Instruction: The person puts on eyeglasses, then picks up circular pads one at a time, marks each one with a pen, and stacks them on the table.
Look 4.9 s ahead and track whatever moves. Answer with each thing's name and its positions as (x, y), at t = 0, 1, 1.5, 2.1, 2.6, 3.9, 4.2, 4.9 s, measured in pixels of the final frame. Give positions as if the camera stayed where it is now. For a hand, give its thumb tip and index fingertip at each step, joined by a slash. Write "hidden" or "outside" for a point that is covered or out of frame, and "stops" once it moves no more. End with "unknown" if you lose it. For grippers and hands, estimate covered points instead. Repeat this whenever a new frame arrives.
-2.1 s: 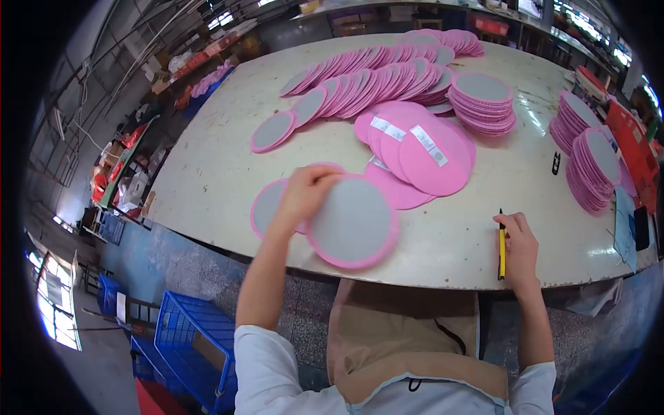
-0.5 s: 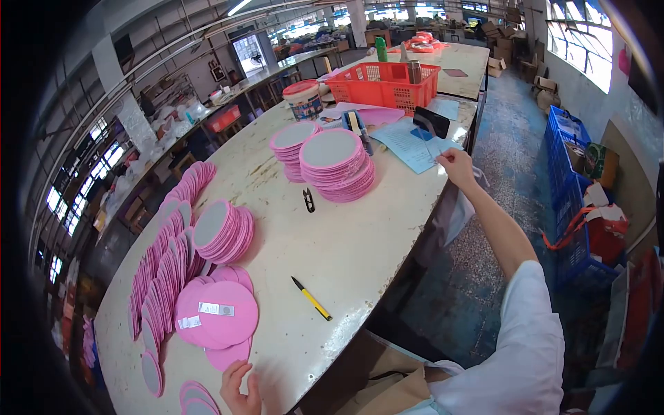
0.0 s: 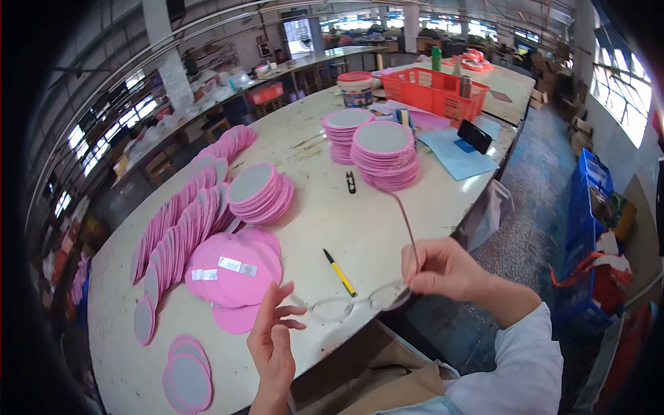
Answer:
yellow and black pen: (340, 273) (340, 273) (340, 273) (340, 273) (342, 279) (314, 298) (327, 296) (333, 319)
thin-framed eyeglasses: (360, 302) outside hidden hidden hidden hidden hidden hidden
round pink and grey pad: (244, 273) (244, 273) (244, 273) (244, 273) (247, 269) (273, 293) (282, 300) (290, 318)
left hand: (290, 327)/(281, 298) outside unknown
right hand: (408, 282)/(413, 279) outside outside (362, 373)/(346, 372) (349, 277)/(340, 278) (309, 302)/(297, 297) (314, 306)/(306, 300) (324, 329)/(317, 325)

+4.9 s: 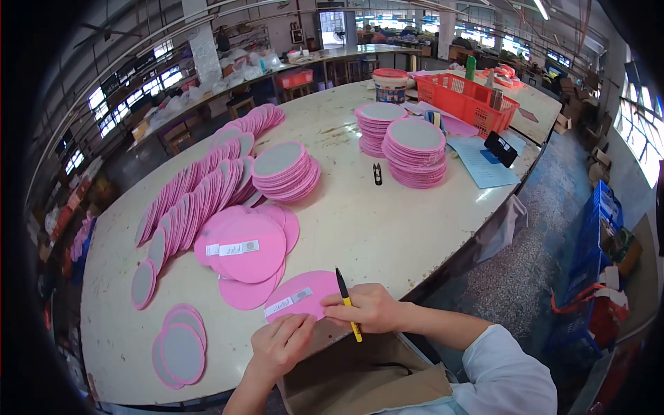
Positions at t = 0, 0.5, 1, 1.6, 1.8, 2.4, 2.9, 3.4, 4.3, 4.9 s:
yellow and black pen: (349, 305) (345, 309) (342, 314) (363, 295) (351, 298) (333, 315) (342, 303) (349, 299) (389, 340) (445, 324)
round pink and grey pad: (305, 298) (301, 301) (303, 301) (318, 314) (315, 346) (325, 357) (309, 355) (198, 339) stops
round pink and grey pad: (252, 247) (252, 247) (252, 247) (252, 247) (252, 247) (252, 247) (252, 247) (252, 247) (263, 265) (269, 277)
left hand: (303, 327)/(311, 319) (301, 334)/(304, 325) (307, 335)/(310, 327) (282, 329)/(282, 317) (289, 322)/(293, 322) (297, 328)/(302, 327) (281, 325)/(287, 326) (239, 290)/(237, 272) (265, 290)/(266, 283) (271, 298)/(272, 290)
right hand: (338, 314)/(332, 308) (334, 321)/(328, 316) (334, 322)/(328, 320) (380, 297)/(347, 283) (330, 314)/(325, 305) (314, 327)/(315, 324) (322, 316)/(324, 314) (328, 314)/(330, 313) (391, 339)/(392, 331) (437, 316)/(442, 314)

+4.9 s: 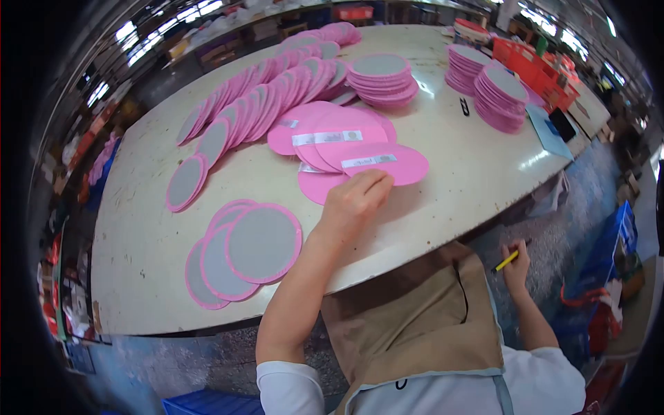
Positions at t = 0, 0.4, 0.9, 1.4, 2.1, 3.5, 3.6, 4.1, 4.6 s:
yellow and black pen: (511, 257) (466, 231) (431, 239) (517, 193) (431, 220) (446, 209) (446, 208) (475, 212) (436, 219)
round pink and grey pad: (385, 166) (390, 175) (395, 204) (427, 184) (418, 260) (310, 231) stops
round pink and grey pad: (351, 136) (351, 136) (351, 136) (351, 136) (351, 136) (353, 137) (356, 134) (404, 160) (412, 267)
left hand: (380, 192)/(388, 181) (378, 200)/(389, 189) (382, 244)/(392, 233) (390, 212)/(393, 200) (387, 235)/(389, 237) (349, 175)/(356, 165) (350, 170)/(359, 161) (370, 149)/(379, 134) (388, 231)/(393, 232)
right hand: (503, 250)/(508, 249) (445, 226)/(448, 213) (416, 236)/(412, 229) (490, 197)/(479, 191) (410, 232)/(414, 228) (422, 222)/(424, 215) (422, 221)/(424, 214) (444, 220)/(448, 212) (412, 231)/(415, 227)

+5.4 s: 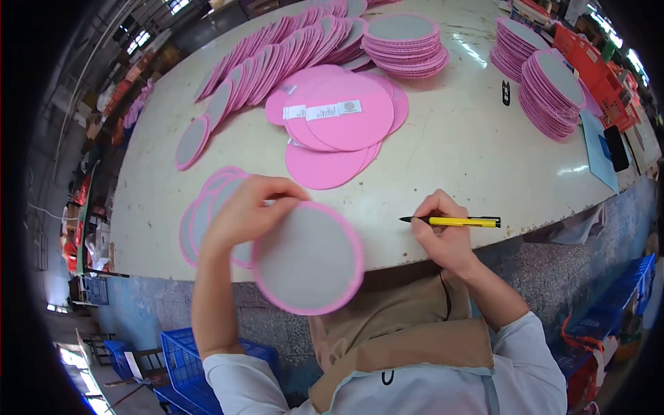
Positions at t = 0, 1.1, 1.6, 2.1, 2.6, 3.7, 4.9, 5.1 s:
yellow and black pen: (451, 221) (455, 222) (460, 253) (425, 234) (447, 225) hidden (434, 234) (429, 232)
round pink and grey pad: (308, 257) (249, 220) stops
round pink and grey pad: (350, 111) (354, 107) (375, 211) (384, 277) (352, 260) (225, 214) stops
round pink and grey pad: hidden hidden (333, 112) (333, 112) (333, 112) (330, 109) (383, 273) (386, 276)
left hand: (291, 205)/(302, 203) (343, 146)/(351, 136) (332, 172)/(338, 165) (366, 234)/(369, 237) (333, 211)/(341, 211) (323, 153)/(328, 143) (365, 229)/(370, 231) (368, 233)/(372, 236)
right hand: (416, 222)/(421, 220) (422, 221)/(426, 218) (419, 243)/(424, 240) (394, 240)/(397, 236) (410, 230)/(415, 228) unknown

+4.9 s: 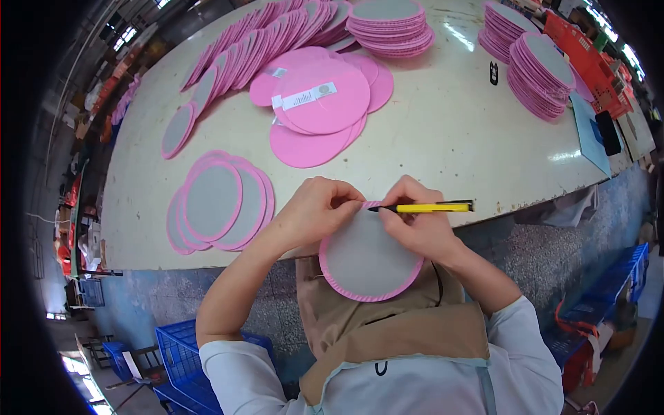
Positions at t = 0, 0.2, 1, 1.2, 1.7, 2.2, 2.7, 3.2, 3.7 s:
yellow and black pen: (421, 209) (416, 208) (444, 210) (454, 207) (511, 243) (575, 292) (623, 340) (545, 225) (493, 223)
round pink and grey pad: (370, 251) (374, 255) (299, 232) (224, 196) (213, 189) stops
round pink and grey pad: (326, 95) (326, 95) (326, 95) (326, 95) (325, 92) (322, 92) (318, 90) (315, 102) (363, 230)
left hand: (351, 206)/(355, 208) (354, 210)/(358, 214) (271, 180)/(280, 177) (203, 166)/(204, 154) (339, 130)/(337, 120) (321, 133)/(323, 126) (303, 135)/(311, 114) (302, 142)/(312, 122) (336, 171)/(347, 164)
right hand: (388, 217)/(393, 211) (382, 217)/(388, 211) (411, 208)/(407, 210) (426, 202)/(416, 209) (580, 393)/(583, 400) unknown

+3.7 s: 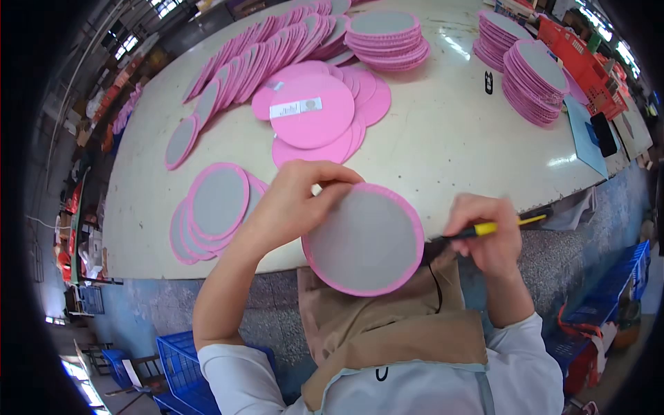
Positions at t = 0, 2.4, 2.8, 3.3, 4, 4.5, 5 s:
yellow and black pen: (488, 228) (449, 204) (457, 204) (429, 211) (416, 227) (453, 203) (450, 206)
round pink and grey pad: (363, 239) (218, 201) (218, 201) (218, 201) (218, 201) hidden hidden
round pink and grey pad: (312, 110) (313, 103) (332, 134) (374, 255) (378, 271) (244, 231) (221, 215)
left hand: (337, 183)/(348, 176) (304, 140)/(310, 128) (303, 143)/(314, 125) (356, 215)/(363, 213) (362, 224)/(370, 225) (224, 182)/(230, 178) (277, 129)/(279, 98)
right hand: (488, 198)/(447, 230) (416, 208)/(420, 206) (424, 210)/(429, 205) (396, 219)/(399, 216) (387, 229)/(391, 229) (420, 208)/(425, 206) (418, 210)/(422, 207)

